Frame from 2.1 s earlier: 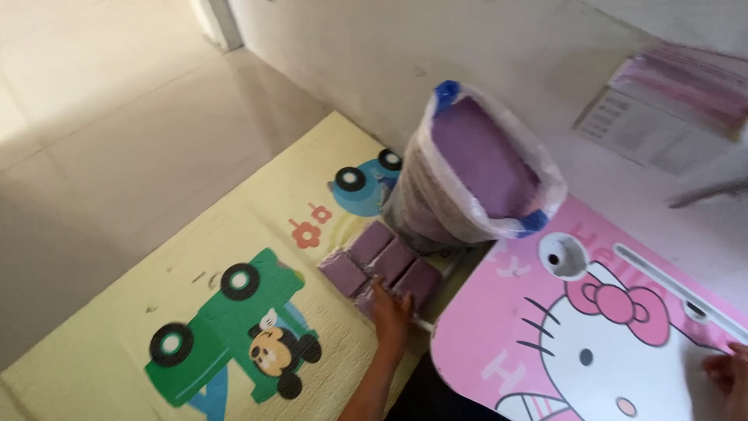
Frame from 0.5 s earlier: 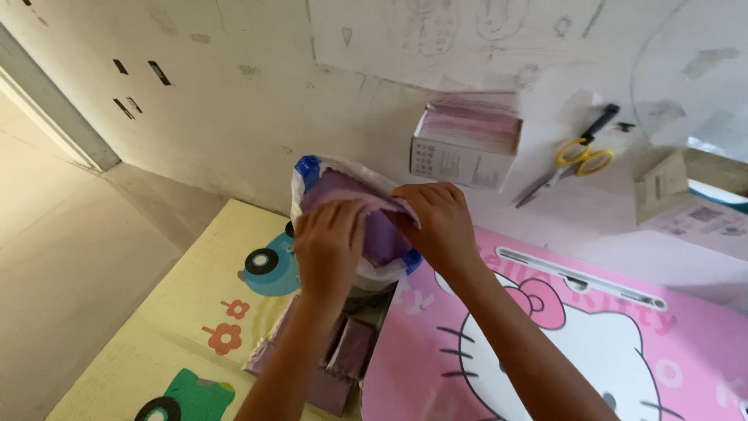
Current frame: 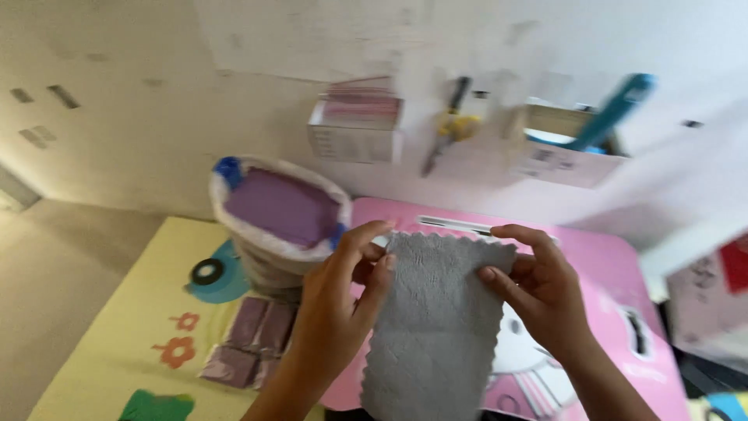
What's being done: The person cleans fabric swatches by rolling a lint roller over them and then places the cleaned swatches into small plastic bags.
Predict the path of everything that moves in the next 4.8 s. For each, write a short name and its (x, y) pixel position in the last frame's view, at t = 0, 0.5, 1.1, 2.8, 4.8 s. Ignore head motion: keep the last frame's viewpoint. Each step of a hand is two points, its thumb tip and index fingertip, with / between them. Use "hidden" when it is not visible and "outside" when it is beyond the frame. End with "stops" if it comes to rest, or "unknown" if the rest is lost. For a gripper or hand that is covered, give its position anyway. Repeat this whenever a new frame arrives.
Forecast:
purple and gray scalloped fabric swatch: (435, 325) (492, 336) (493, 329) (482, 314) (479, 318)
blue lint roller: (588, 134) (588, 134) (588, 134) (513, 352) (515, 358)
left hand: (388, 260)/(392, 229) (462, 312)/(465, 280) (459, 309)/(462, 274) (450, 296)/(455, 268) (446, 295)/(452, 271)
right hand: (483, 271)/(492, 240) (497, 312)/(500, 277) (579, 199)/(557, 178) (534, 379)/(518, 363) (513, 387)/(530, 376)

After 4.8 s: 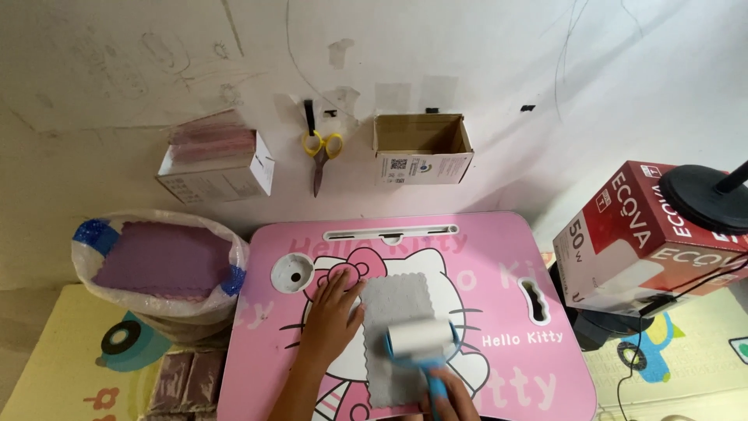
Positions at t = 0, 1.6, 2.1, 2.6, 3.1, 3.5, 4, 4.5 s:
purple and gray scalloped fabric swatch: (397, 318) (403, 333) (400, 312) (397, 324) (392, 350) (401, 336) (393, 342) (395, 329)
blue lint roller: (425, 354) hidden (401, 358) (401, 343) (400, 327) (428, 402) (415, 308) hidden

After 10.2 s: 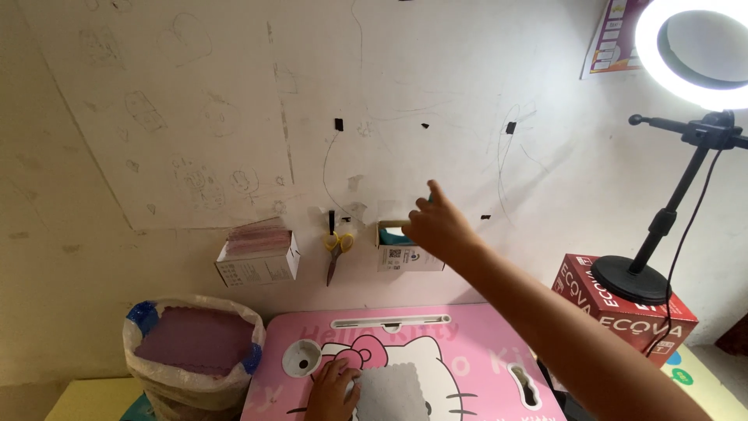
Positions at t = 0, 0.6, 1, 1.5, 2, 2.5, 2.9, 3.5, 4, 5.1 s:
purple and gray scalloped fabric swatch: (390, 398) (390, 398) outside outside (406, 408) (406, 413) (407, 418) (409, 415) (406, 408) (402, 406)
left hand: (358, 384)/(359, 375) (361, 384)/(359, 364) (365, 380)/(361, 369) (363, 366)/(365, 363) (373, 384)/(375, 378) outside outside outside (374, 402)/(378, 375) (380, 406)/(374, 376)
right hand: (432, 232)/(423, 235) (409, 322)/(390, 312) (425, 382)/(407, 355) (420, 366)/(415, 360) (438, 386)/(435, 377) outside outside outside outside (422, 205)/(422, 223)

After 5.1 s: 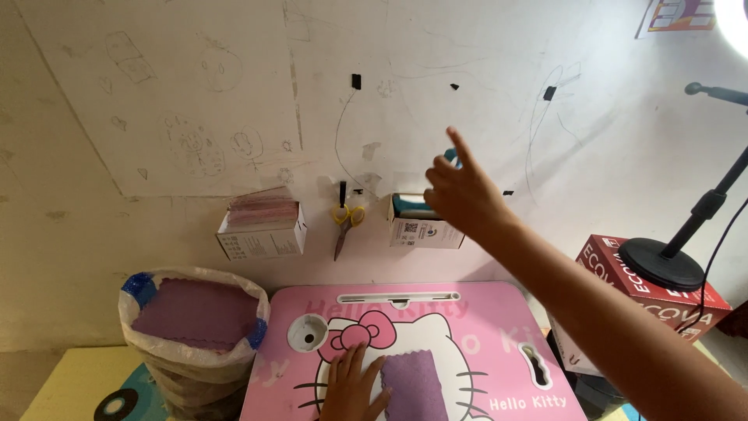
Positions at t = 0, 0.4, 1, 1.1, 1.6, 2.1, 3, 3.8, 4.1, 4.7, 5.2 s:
purple and gray scalloped fabric swatch: (413, 389) (413, 389) (417, 395) (415, 394) (413, 401) (412, 390) (414, 395) (414, 396) (411, 405) (413, 397) (406, 401)
blue lint roller: (422, 205) (478, 206) outside outside (419, 385) outside outside outside (433, 401) outside (401, 377)
left hand: (389, 389)/(383, 358) (389, 389)/(385, 358) (389, 388)/(390, 359) (388, 388)/(389, 359) (375, 379)/(385, 352) (387, 392)/(389, 360) (385, 385)/(387, 361) (392, 396)/(388, 366) (389, 398)/(386, 364) (384, 387)/(385, 364) (362, 373)/(367, 346)
right hand: (449, 182)/(447, 203) (504, 235)/(524, 227) outside outside (447, 413)/(435, 397) outside outside outside outside/(438, 415) outside (426, 395)/(412, 391)

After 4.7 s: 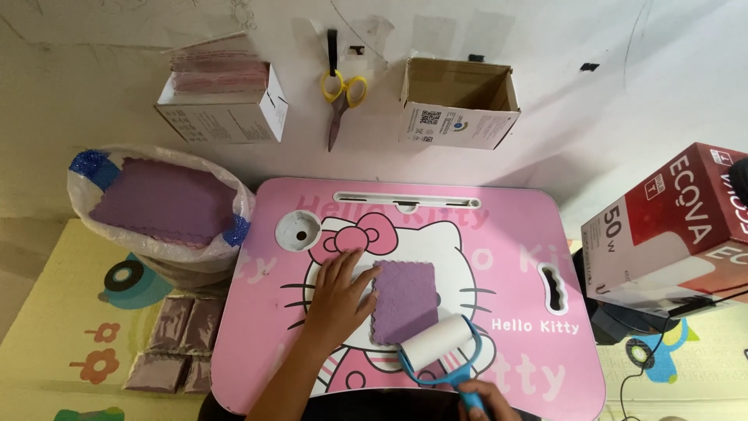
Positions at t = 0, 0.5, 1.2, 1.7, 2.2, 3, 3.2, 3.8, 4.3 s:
blue lint roller: (445, 359) (394, 282) (432, 318) (435, 324) (487, 343) (509, 298) (506, 298) (508, 299) (439, 345)
left hand: (374, 291)/(378, 268) (350, 276)/(359, 249) (374, 293)/(378, 268) (374, 292)/(378, 268) (401, 305)/(414, 284) (419, 303)/(431, 300) (417, 299)/(430, 294) (349, 316)/(365, 308) (363, 320)/(371, 298)
right hand: (470, 403)/(459, 385) (417, 309)/(403, 302) (438, 356)/(429, 333) (445, 364)/(433, 344) (501, 397)/(497, 376) (514, 346)/(511, 322) (513, 346)/(507, 323) (516, 347)/(512, 323) (471, 385)/(458, 370)

